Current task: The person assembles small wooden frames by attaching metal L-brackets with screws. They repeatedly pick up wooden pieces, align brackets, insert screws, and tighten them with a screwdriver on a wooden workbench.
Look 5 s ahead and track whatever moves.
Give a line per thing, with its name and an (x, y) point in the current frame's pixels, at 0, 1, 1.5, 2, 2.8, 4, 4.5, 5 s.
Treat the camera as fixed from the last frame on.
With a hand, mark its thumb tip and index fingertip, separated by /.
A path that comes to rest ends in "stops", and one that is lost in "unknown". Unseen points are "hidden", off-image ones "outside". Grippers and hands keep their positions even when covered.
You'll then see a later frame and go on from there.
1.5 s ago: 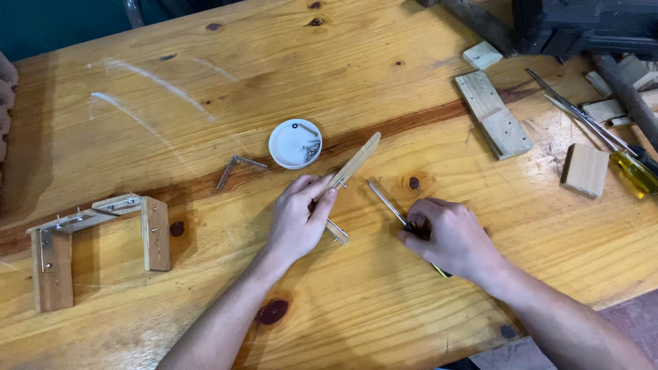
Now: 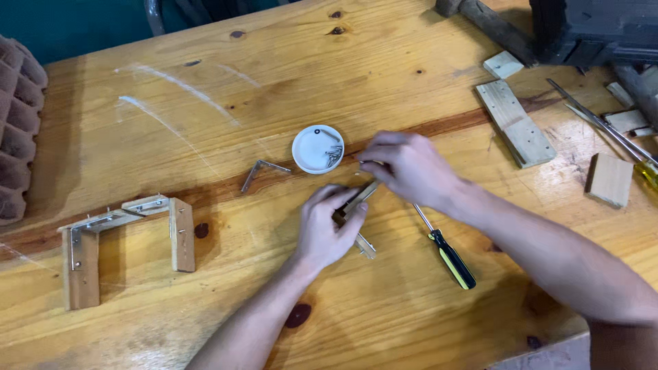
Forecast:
black and yellow screwdriver: (439, 239) (439, 239) (433, 233) (411, 246) (415, 247) stops
long wooden plank with holes: (368, 189) (363, 189) (380, 179) stops
left hand: (367, 209)/(366, 191) (344, 204)/(353, 199) (352, 207)/(350, 200) (348, 211)/(352, 207) (349, 209)/(354, 218) (349, 217)/(349, 196) (352, 215)/(349, 208) (354, 214)/(356, 208)
right hand: (365, 167)/(363, 166) (360, 170)/(362, 167) (430, 259)/(431, 229) (425, 260)/(409, 245) (421, 267)/(416, 249) (428, 263)/(420, 248) (431, 260)/(420, 247) (426, 266)/(422, 253)

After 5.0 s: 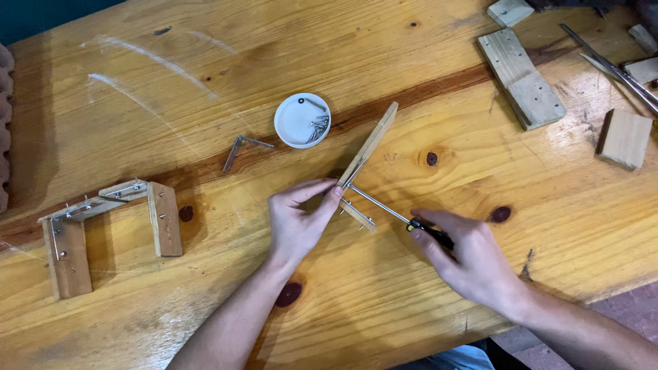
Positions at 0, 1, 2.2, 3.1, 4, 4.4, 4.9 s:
black and yellow screwdriver: (410, 223) (410, 220) (413, 222) (416, 223) (417, 219) stops
right hand: (418, 240)/(415, 226) (415, 240)/(410, 215) (423, 237)/(412, 222) (436, 234)/(417, 227) (419, 237)/(421, 218) (426, 233)/(423, 217) (427, 235)/(420, 221)

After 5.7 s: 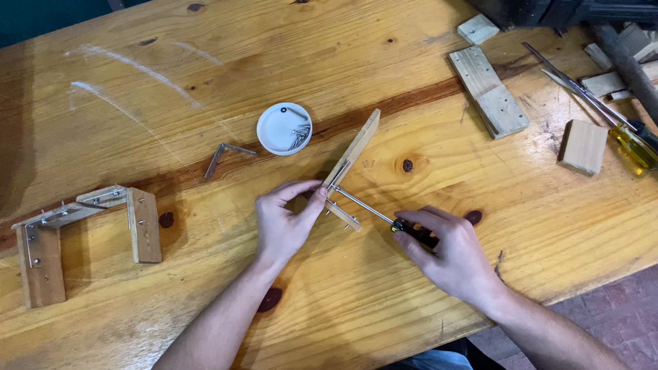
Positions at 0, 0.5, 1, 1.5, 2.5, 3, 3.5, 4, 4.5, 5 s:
black and yellow screwdriver: (394, 223) (396, 222) (396, 222) (395, 223) (398, 219) (399, 221) (399, 223) (399, 227) (409, 224) (411, 228)
right hand: (399, 237)/(396, 223) (400, 241)/(397, 218) (402, 243)/(398, 225) (402, 237)/(399, 218) (402, 239)/(404, 219) (402, 234)/(403, 218) (399, 237)/(401, 215) (399, 244)/(399, 222) (393, 221)/(395, 209) (344, 194)/(346, 191)

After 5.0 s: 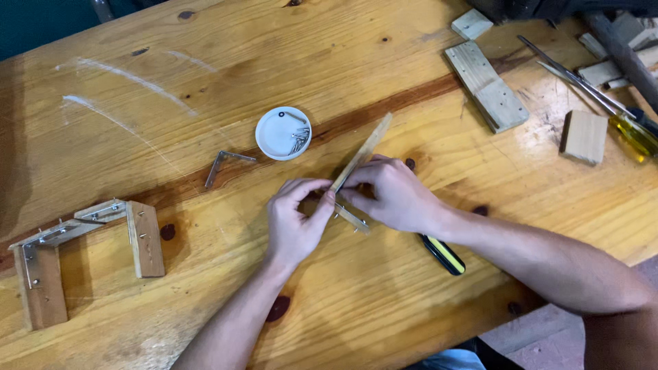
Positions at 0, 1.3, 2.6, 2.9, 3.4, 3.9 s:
long wooden plank with holes: (362, 153) (359, 155) (364, 159) (357, 155) (398, 147) (444, 139)
small wooden block with metal L-bracket: (351, 217) (351, 219) (346, 221) (341, 222) (340, 233) (337, 234)
left hand: (333, 197)/(334, 189) (333, 195)/(335, 186) (332, 201)/(331, 185) (327, 207)/(329, 186) (332, 215)/(336, 196) (382, 132)/(379, 110)
right hand: (349, 196)/(350, 193) (372, 196)/(373, 191) (376, 152)/(375, 153) (378, 149)/(377, 148) (416, 152)/(413, 137) (451, 150)/(449, 142)

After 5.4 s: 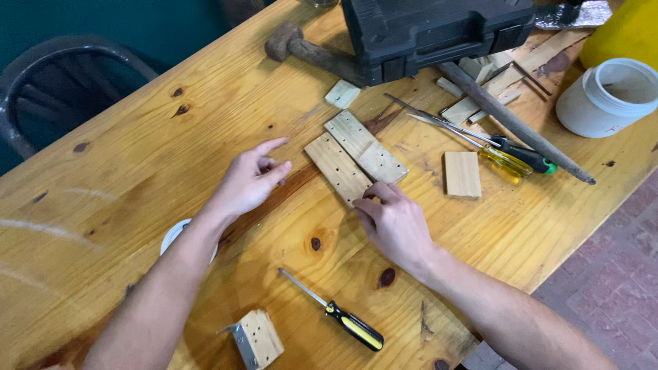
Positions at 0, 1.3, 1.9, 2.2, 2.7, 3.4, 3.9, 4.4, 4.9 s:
black and yellow screwdriver: (331, 308) (331, 308) (323, 307) (288, 313) (277, 300) stops
small wooden block with metal L-bracket: (257, 339) (233, 300) (209, 304) stops
left hand: (284, 168)/(285, 144) (229, 303)/(231, 294) (206, 310)/(199, 306) (206, 311)/(198, 303) (203, 313)/(196, 304) (205, 308)/(205, 303) (208, 310)/(210, 310) stops
right hand: (360, 212)/(358, 209) (214, 310)/(207, 314) (342, 332)/(332, 306) (308, 319)/(296, 309) (297, 303)/(288, 307) (298, 301)/(287, 307) (294, 308)/(282, 292) (289, 305)/(289, 301) (287, 305)/(286, 305)

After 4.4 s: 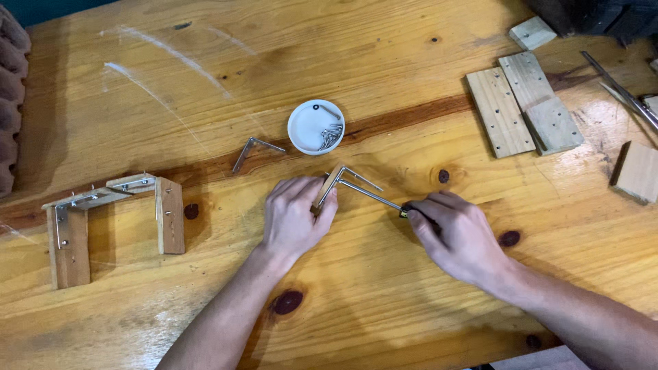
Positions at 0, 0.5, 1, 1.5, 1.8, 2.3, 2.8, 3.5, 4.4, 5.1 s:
left hand: (336, 193)/(332, 190) (336, 190)/(333, 185) (336, 191)/(333, 188) (337, 191)/(334, 188) (337, 192)/(333, 188) (336, 192)/(334, 188) (335, 192)/(333, 187) (335, 191)/(331, 187) (335, 190)/(333, 180) (334, 189)/(334, 168)
right hand: (411, 219)/(406, 216) (411, 218)/(404, 219) (414, 211)/(411, 231) (416, 211)/(412, 220) (409, 222)/(406, 208) (412, 217)/(408, 209) (411, 219)/(408, 210) (417, 228)/(409, 213) (417, 218)/(405, 208) (412, 226)/(413, 204)

